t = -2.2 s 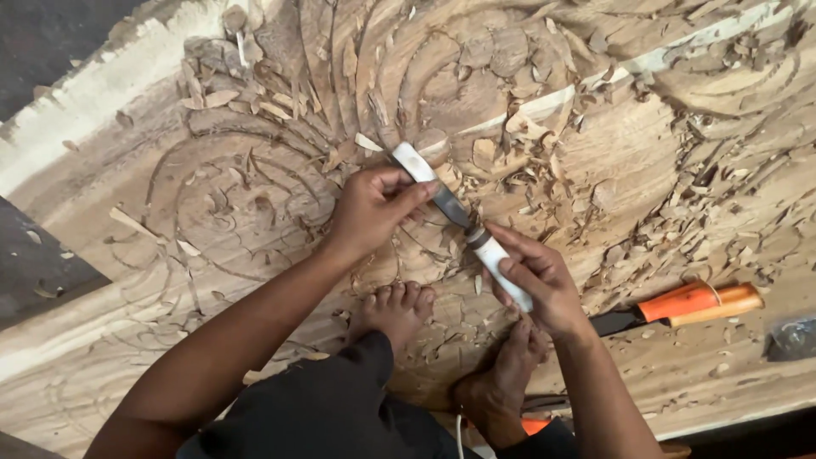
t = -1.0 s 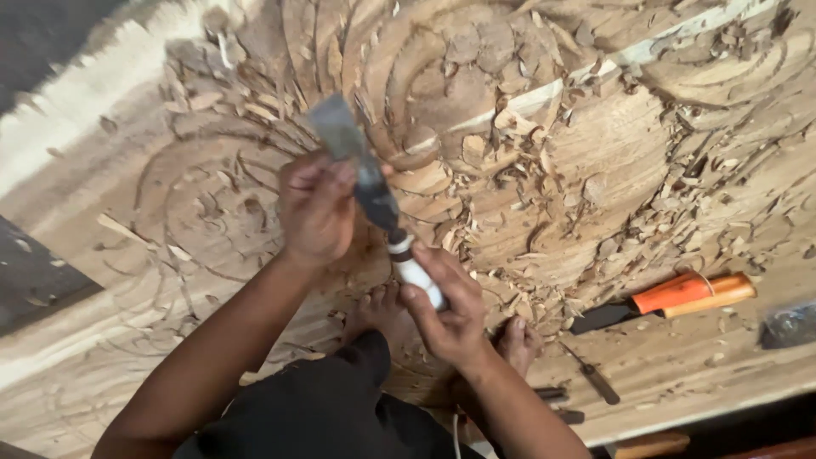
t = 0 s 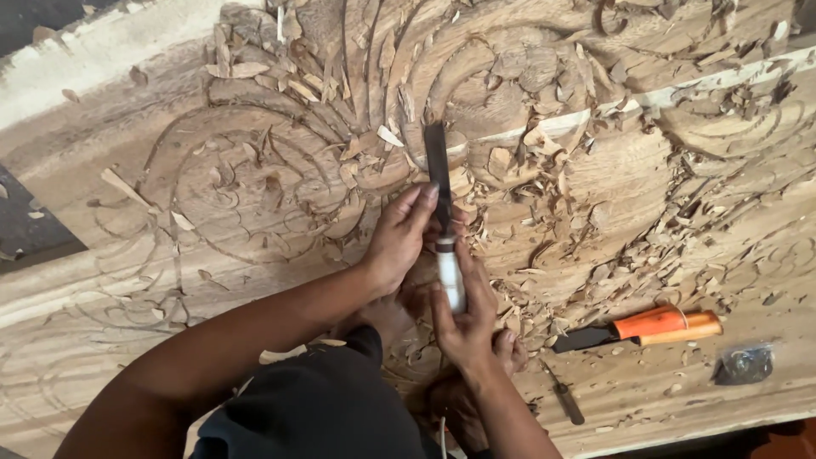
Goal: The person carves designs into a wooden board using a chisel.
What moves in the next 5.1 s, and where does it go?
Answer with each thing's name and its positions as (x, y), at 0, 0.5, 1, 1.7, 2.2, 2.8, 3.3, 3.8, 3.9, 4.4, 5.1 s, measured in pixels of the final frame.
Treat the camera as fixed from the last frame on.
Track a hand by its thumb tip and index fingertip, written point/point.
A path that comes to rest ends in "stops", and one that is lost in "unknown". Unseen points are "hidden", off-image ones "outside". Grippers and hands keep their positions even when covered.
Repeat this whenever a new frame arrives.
white-handled chisel: (444, 219) (452, 239) (456, 244) (436, 230) (440, 241) (393, 196) (436, 241) (433, 239) (428, 226) (446, 249) (425, 225)
left hand: (430, 194)/(452, 197) (427, 197)/(432, 201) (435, 203)/(438, 212) (422, 189)/(431, 192) (425, 199)/(430, 205) (374, 143)/(388, 154) (422, 197)/(428, 202) (423, 193)/(425, 203) (418, 188)/(423, 198) (424, 202)/(426, 210) (412, 176)/(418, 177)
right hand: (437, 284)/(460, 242) (465, 302)/(474, 260) (472, 299)/(478, 257) (448, 292)/(456, 251) (451, 301)/(460, 261) (406, 272)/(422, 231) (443, 303)/(455, 263) (440, 300)/(452, 260) (434, 294)/(446, 254) (456, 310)/(464, 269) (432, 290)/(444, 249)

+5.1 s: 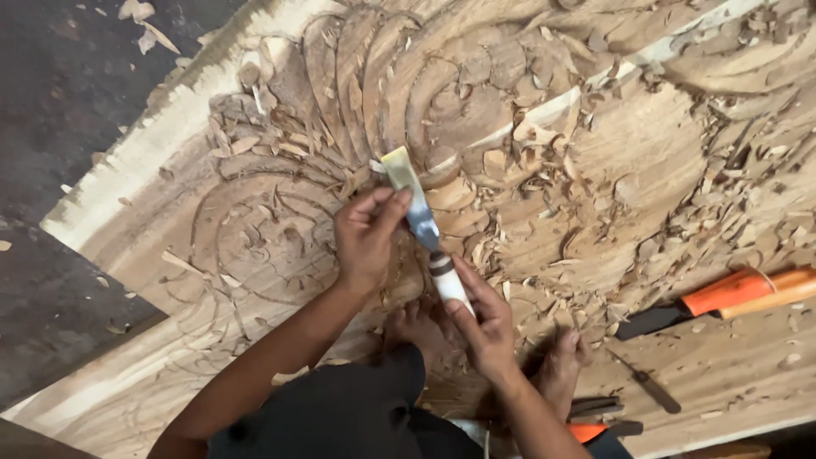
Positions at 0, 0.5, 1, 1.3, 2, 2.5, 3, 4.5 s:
white-handled chisel: (428, 237) (467, 251) (445, 243) (431, 237) (423, 233) (393, 182) (469, 250) (414, 213)
left hand: (403, 194)/(410, 193) (436, 207)/(440, 206) (417, 189)/(422, 194) (406, 184)/(412, 185) (416, 185)/(424, 196) (386, 150)/(395, 165) (440, 218)/(443, 220) (387, 169)/(394, 178)
right hand: (451, 298)/(455, 255) (499, 301)/(492, 253) (467, 293)/(466, 247) (449, 288)/(449, 243) (475, 338)/(465, 302) (436, 283)/(434, 250) (495, 303)/(492, 254) (445, 278)/(450, 228)

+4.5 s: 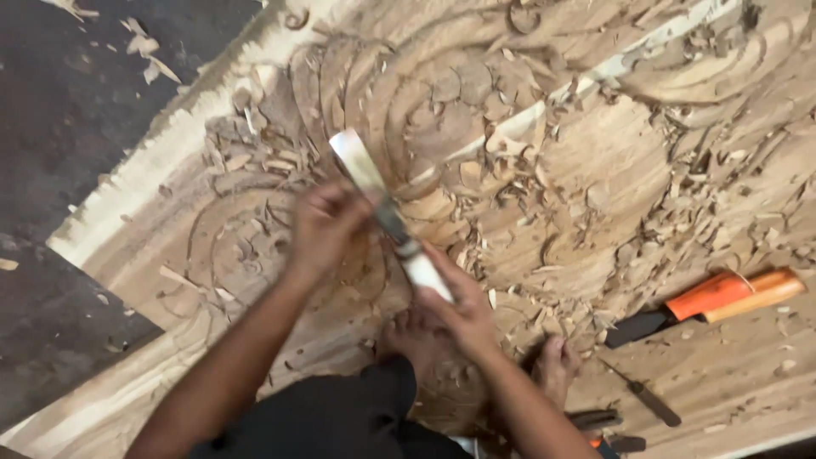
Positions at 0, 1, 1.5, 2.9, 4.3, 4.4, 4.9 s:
white-handled chisel: (394, 223) (458, 243) (436, 243) (425, 247) (427, 244) (427, 245) (415, 242)
left hand: (366, 181)/(373, 190) (424, 217)/(428, 210) (412, 210)/(419, 206) (400, 207)/(405, 205) (411, 229)/(434, 236) (410, 227)/(433, 234) (400, 223)/(419, 220)
right hand: (426, 286)/(431, 238) (494, 282)/(478, 243) (465, 292)/(459, 251) (442, 298)/(440, 254) (434, 316)/(453, 266) (435, 314)/(454, 265) (413, 309)/(434, 264)

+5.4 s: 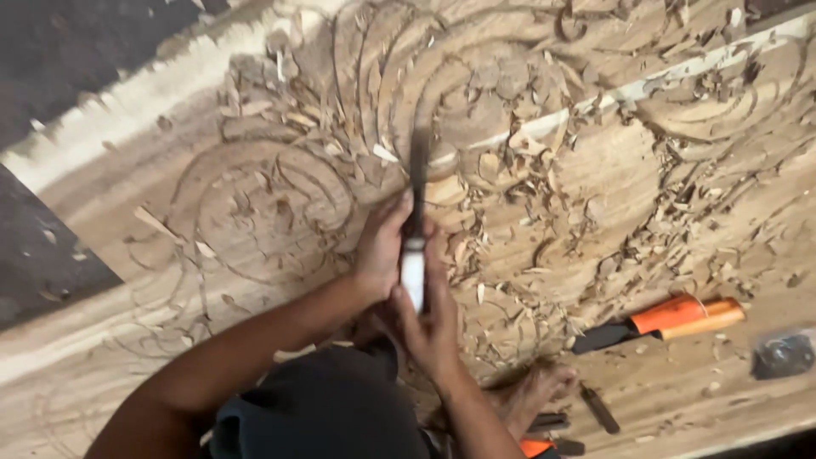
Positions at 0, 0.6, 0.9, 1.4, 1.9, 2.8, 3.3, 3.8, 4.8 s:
white-handled chisel: (416, 223) (458, 229) (455, 223) (431, 224) (428, 215) (437, 216) (421, 206) (416, 208) (430, 224)
left hand: (402, 192)/(418, 203) (439, 196)/(437, 196) (438, 189)/(439, 186) (423, 182)/(428, 181) (413, 161)/(416, 161) (428, 177)/(429, 183) (422, 162)/(409, 186) (416, 153)/(405, 177) (420, 206)/(438, 217)
right hand: (406, 286)/(437, 248) (479, 272)/(477, 231) (475, 267)/(474, 226) (444, 271)/(448, 229) (443, 274)/(450, 231) (450, 266)/(451, 225) (425, 262)/(431, 222) (441, 318)/(439, 287) (418, 293)/(445, 243)

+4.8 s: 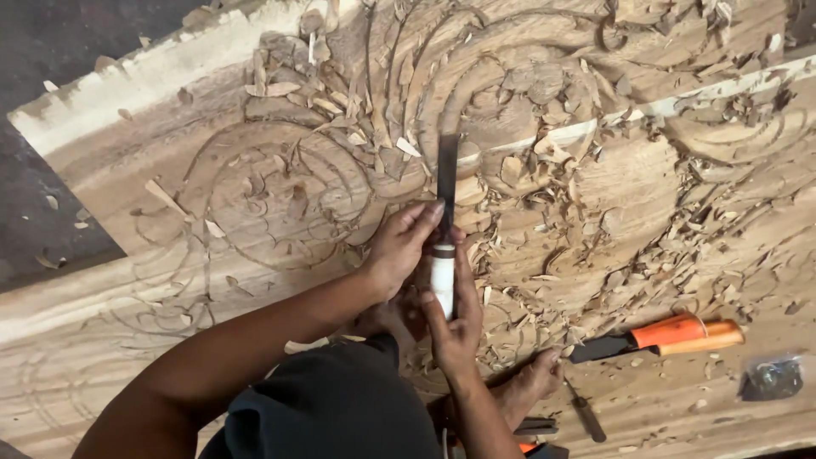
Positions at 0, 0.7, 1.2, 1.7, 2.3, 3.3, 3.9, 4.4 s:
white-handled chisel: (445, 227) (435, 210) (443, 243) (453, 248) (447, 239) (430, 195) (456, 236) (435, 222)
left hand: (437, 207)/(453, 220) (429, 185)/(445, 197) (428, 184)/(434, 190) (433, 200)/(428, 214) (441, 185)/(435, 197) (418, 119)/(425, 131) (439, 187)/(438, 197) (430, 160)/(432, 172)
right hand: (427, 295)/(459, 247) (406, 279)/(445, 231) (449, 297)/(460, 251) (461, 295)/(469, 253) (453, 288)/(461, 246) (442, 265)/(454, 220) (470, 289)/(470, 247) (439, 270)/(442, 229)

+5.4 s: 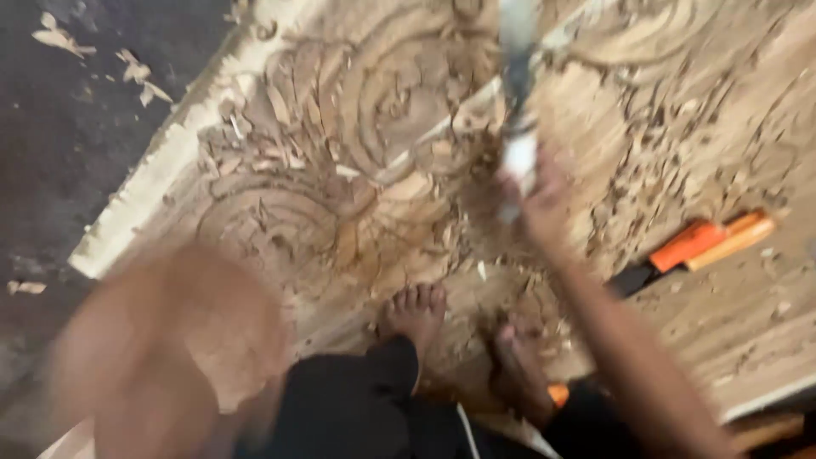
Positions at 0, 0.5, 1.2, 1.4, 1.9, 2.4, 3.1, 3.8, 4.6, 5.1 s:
white-handled chisel: (518, 108) outside outside (595, 71) (490, 256) (378, 250) (377, 250) (366, 228) (366, 237) (345, 208)
left hand: (442, 279)/(439, 275) (433, 303)/(433, 296) (295, 274)/(290, 266) (282, 296)/(294, 276) (298, 198)/(318, 162) (357, 205)/(353, 220) (355, 192)/(355, 209) (347, 174)/(348, 191) (347, 185)/(348, 200) (331, 157)/(337, 171)
right hand: (499, 174)/(511, 143) (576, 55)/(590, 9) (577, 67)/(593, 21) (575, 154)/(604, 104) (448, 318)/(482, 278) (374, 301)/(392, 270) (382, 297)/(395, 265) (371, 279)/(384, 248) (368, 287)/(381, 256) (338, 260)/(356, 232)

